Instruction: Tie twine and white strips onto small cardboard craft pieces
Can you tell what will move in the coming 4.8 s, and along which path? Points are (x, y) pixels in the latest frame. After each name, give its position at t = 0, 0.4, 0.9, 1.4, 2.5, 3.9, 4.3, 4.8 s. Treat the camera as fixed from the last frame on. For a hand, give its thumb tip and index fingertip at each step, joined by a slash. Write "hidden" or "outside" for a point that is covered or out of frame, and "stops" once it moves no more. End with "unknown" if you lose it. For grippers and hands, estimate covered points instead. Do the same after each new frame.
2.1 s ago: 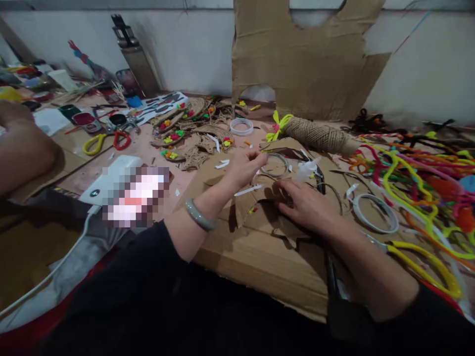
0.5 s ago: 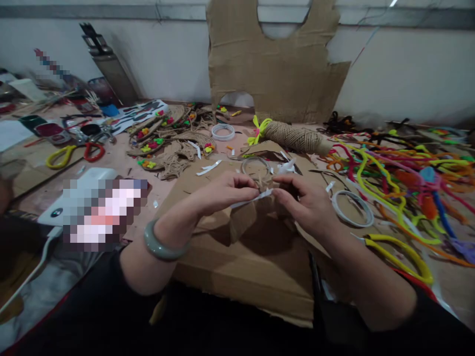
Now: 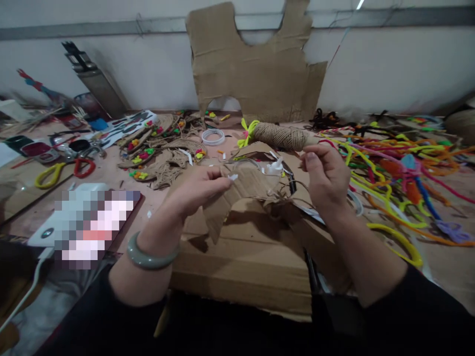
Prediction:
curved cardboard craft piece with white tape: (236, 191) (222, 172) (227, 162) (224, 155) (232, 207) (247, 220) (249, 223) (238, 215)
loose length of jute twine: (281, 193) (250, 181) (249, 169) (246, 163) (251, 186) (257, 193) (262, 193) (253, 199)
left hand: (239, 186)/(232, 188) (218, 165)/(214, 168) (217, 155)/(215, 159) (200, 146)/(203, 150) (225, 204)/(221, 205) (244, 229)/(234, 230) (245, 229)/(234, 230) (236, 219)/(228, 217)
right hand: (307, 155)/(295, 154) (271, 177)/(272, 161) (281, 167)/(284, 158) (283, 169)/(283, 163) (239, 195)/(247, 189) (266, 190)/(262, 190) (276, 190)/(262, 190) (239, 217)/(240, 215)

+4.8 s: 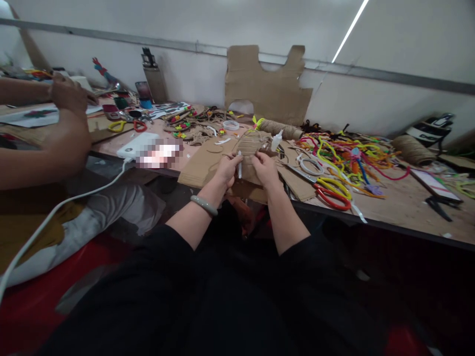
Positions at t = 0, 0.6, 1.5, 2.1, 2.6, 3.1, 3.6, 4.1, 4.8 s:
right hand: (249, 154)/(248, 158) (253, 163)/(249, 160) (257, 161)/(252, 160) (250, 154)/(253, 146) (241, 173)/(241, 162) (253, 164)/(248, 158) (254, 163)/(249, 163) (250, 165)/(249, 161) (252, 164)/(245, 161)

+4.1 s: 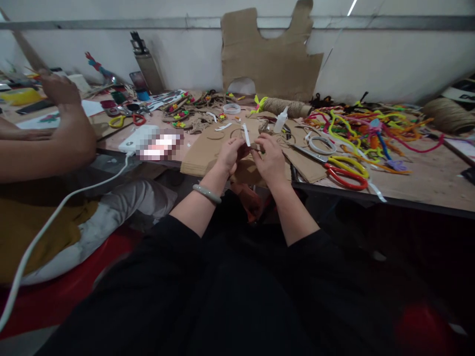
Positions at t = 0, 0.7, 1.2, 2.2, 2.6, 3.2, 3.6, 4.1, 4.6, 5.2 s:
curved cardboard craft piece with white tape: (249, 141) (248, 141) (247, 144) (254, 136) (250, 133) (242, 141) (240, 138) (244, 131) (249, 128) (250, 128)
left hand: (248, 138)/(244, 143) (246, 141)/(246, 140) (241, 135)/(239, 137) (252, 145)/(254, 138) (252, 144)/(253, 141) (243, 134)/(246, 139) (241, 136)/(237, 140) (247, 140)/(242, 143) (248, 142)/(244, 143) (249, 142)/(249, 142)
right hand: (253, 150)/(251, 145) (255, 148)/(247, 146) (253, 138)/(245, 137) (256, 135)/(253, 141) (250, 138)/(255, 140) (242, 152)/(245, 145) (247, 147)/(246, 148) (249, 144)/(251, 148) stops

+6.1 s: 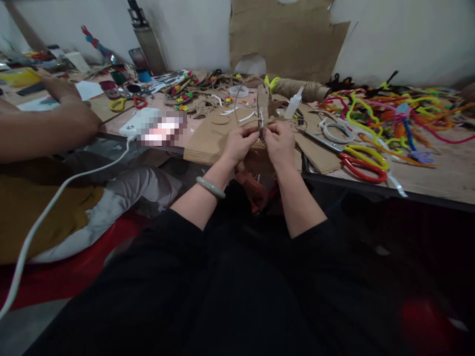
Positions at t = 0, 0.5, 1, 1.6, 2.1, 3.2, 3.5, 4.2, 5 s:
curved cardboard craft piece with white tape: (263, 109) (261, 109) (260, 112) (260, 113) (256, 119) (257, 121) (256, 122) (247, 121) (247, 125)
left hand: (261, 133)/(264, 130) (262, 133)/(263, 131) (262, 134)/(264, 131) (261, 134)/(263, 131) (259, 134)/(262, 132) (260, 134)/(260, 133) (257, 133)/(258, 132) (251, 126)/(247, 125) (248, 123)/(244, 127)
right hand: (262, 126)/(265, 134) (263, 125)/(266, 133) (262, 126)/(265, 134) (262, 127)/(264, 134) (263, 128)/(262, 133) (266, 128)/(264, 132) (268, 126)/(265, 130) (254, 138)/(248, 126) (255, 134)/(248, 131)

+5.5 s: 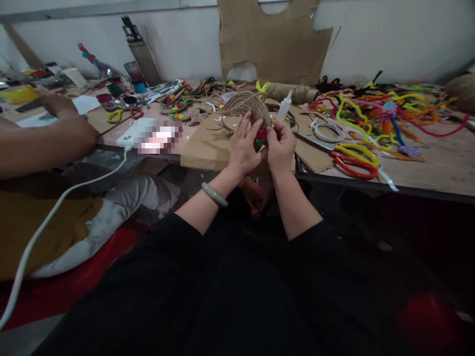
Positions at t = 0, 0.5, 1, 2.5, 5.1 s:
curved cardboard craft piece with white tape: (253, 111) (265, 120) (272, 95) (254, 115) (251, 118)
loose length of jute twine: (232, 116) (268, 141) (266, 144) (256, 142) (260, 136)
left hand: (267, 147)/(265, 122) (253, 139)/(268, 122) (256, 106)/(254, 88) (253, 93)/(253, 96) unknown
right hand: (271, 124)/(266, 122) (281, 124)/(278, 115) (285, 86)/(282, 91) (263, 94)/(259, 96) (262, 106)/(264, 112)

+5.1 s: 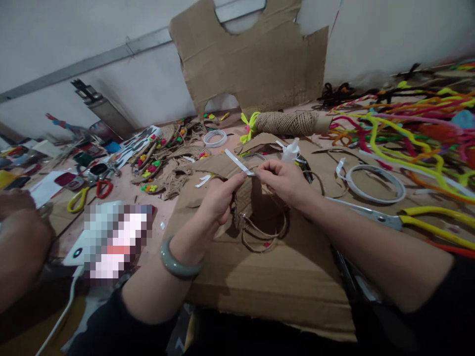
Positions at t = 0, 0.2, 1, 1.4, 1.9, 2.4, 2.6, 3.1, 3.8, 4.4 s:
right hand: (255, 173)/(261, 179) (254, 172)/(261, 177) (253, 174)/(260, 180) (253, 168)/(258, 177) (252, 172)/(256, 177) (250, 178)/(252, 182) (252, 171)/(258, 181) (248, 181)/(256, 185) (254, 184)/(254, 185) (265, 161)/(270, 172)

